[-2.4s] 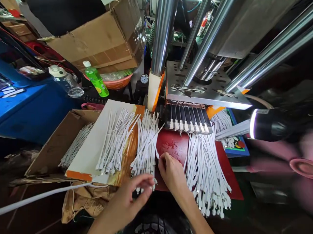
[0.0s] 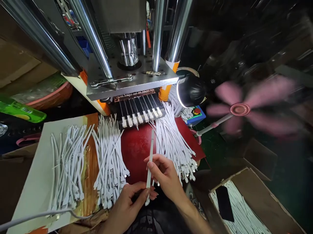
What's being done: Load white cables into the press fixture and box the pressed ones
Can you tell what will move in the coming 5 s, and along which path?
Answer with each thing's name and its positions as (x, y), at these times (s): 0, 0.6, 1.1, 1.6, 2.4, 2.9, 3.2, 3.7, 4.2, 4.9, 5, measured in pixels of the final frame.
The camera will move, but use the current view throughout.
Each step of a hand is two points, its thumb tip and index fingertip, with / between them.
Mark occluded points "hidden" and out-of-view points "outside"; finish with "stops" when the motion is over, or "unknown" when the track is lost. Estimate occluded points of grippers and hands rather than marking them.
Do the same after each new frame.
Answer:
pair of white cables: (150, 166) (138, 168) (133, 166) (126, 109) (124, 108) (128, 117) (124, 107) stops
pair of white cables: hidden hidden hidden hidden hidden hidden hidden (148, 178) (139, 169) (144, 164) (143, 165)
left hand: (150, 187)/(156, 190) (136, 158)/(137, 161) (125, 148)/(127, 150) (115, 107)/(115, 103) (130, 128)/(129, 117) (124, 103)/(123, 102) (114, 150)/(111, 157) unknown
right hand: (148, 161)/(144, 163) (136, 171)/(135, 177) (132, 178)/(133, 184) (119, 110)/(133, 116) (132, 108)/(128, 107) (128, 98)/(124, 98) (149, 174)/(155, 179) (133, 225)/(139, 229) (142, 230)/(153, 233) (139, 170)/(141, 182) (138, 171)/(138, 182)

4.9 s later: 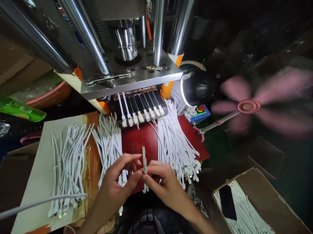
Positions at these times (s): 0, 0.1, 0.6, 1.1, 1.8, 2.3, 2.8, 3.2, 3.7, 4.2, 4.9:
pair of white cables: (145, 168) (143, 169) (144, 169) (141, 130) (135, 104) (134, 103) (137, 109) (134, 104) stops
pair of white cables: hidden hidden hidden hidden hidden hidden hidden hidden (136, 164) (146, 165) (145, 166)
left hand: (141, 169)/(142, 159) (140, 160)/(143, 158) (141, 161)/(143, 164) (125, 107)/(125, 109) (137, 124)/(139, 114) (143, 122)/(138, 109) unknown
right hand: (139, 174)/(141, 187) (138, 175)/(138, 187) (141, 166)/(140, 176) (137, 146)/(150, 151) (132, 101)/(133, 102) (141, 103)/(136, 99) (140, 94)/(136, 94) (166, 145)/(170, 152) (145, 189)/(149, 196) (144, 165)/(148, 170) (143, 170)/(143, 176)

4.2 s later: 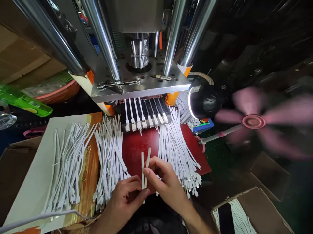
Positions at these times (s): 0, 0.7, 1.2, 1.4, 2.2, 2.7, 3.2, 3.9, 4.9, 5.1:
pair of white cables: (145, 173) (145, 174) (152, 110) (151, 109) (151, 107) (153, 114) (150, 108) stops
pair of white cables: hidden hidden hidden hidden hidden hidden hidden (143, 177) (123, 183) (132, 180)
left hand: (150, 188)/(148, 200) (144, 164)/(146, 169) (143, 105)/(142, 107) (146, 115)/(147, 105) (156, 129)/(156, 117) (152, 105)/(149, 101) (116, 157)/(113, 165) (140, 172)/(139, 178) (126, 193)/(128, 196) (135, 197)/(134, 205)
right hand: (144, 174)/(148, 180) (142, 179)/(142, 185) (152, 118)/(162, 124) (147, 103)/(153, 109) (152, 102)/(153, 104) (154, 100)/(151, 100) (174, 157)/(176, 164) (150, 197)/(153, 204) (147, 222)/(147, 227) (146, 224)/(145, 220)

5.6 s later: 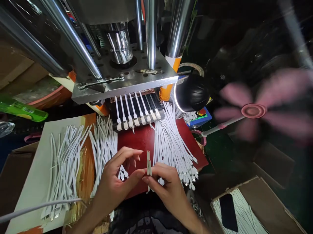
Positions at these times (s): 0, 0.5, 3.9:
pair of white cables: (149, 169) (148, 173) (151, 106)
left hand: (143, 166)/(144, 156) (143, 160)/(145, 163) unknown
right hand: (142, 177)/(140, 182) (145, 170)/(141, 173) unknown

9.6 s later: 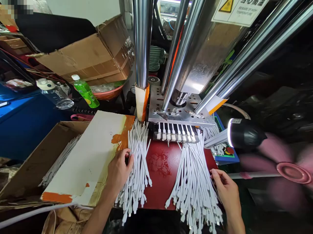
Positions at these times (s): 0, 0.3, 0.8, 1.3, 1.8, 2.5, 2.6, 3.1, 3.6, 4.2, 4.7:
bunch of white cables: hidden hidden hidden hidden hidden hidden hidden (180, 215) outside (153, 218) (99, 150)
white plastic runner scrap: hidden hidden hidden hidden hidden hidden hidden (182, 194) outside hidden hidden
left hand: (131, 154)/(131, 152) (131, 154)/(131, 152) (132, 154)/(130, 152) (132, 154)/(130, 152) (132, 154)/(130, 151) (138, 163)/(136, 153) (141, 169)/(141, 157) (164, 231)/(181, 212) outside outside (97, 172)/(91, 158)
right hand: (212, 170)/(210, 172) (212, 169)/(210, 171) (212, 165)/(211, 164) (191, 142)/(185, 133) (187, 140)/(181, 131) (171, 109)/(173, 105) (174, 112)/(176, 113) (203, 198)/(198, 201) outside (150, 209)/(138, 202) (136, 155)/(138, 153)

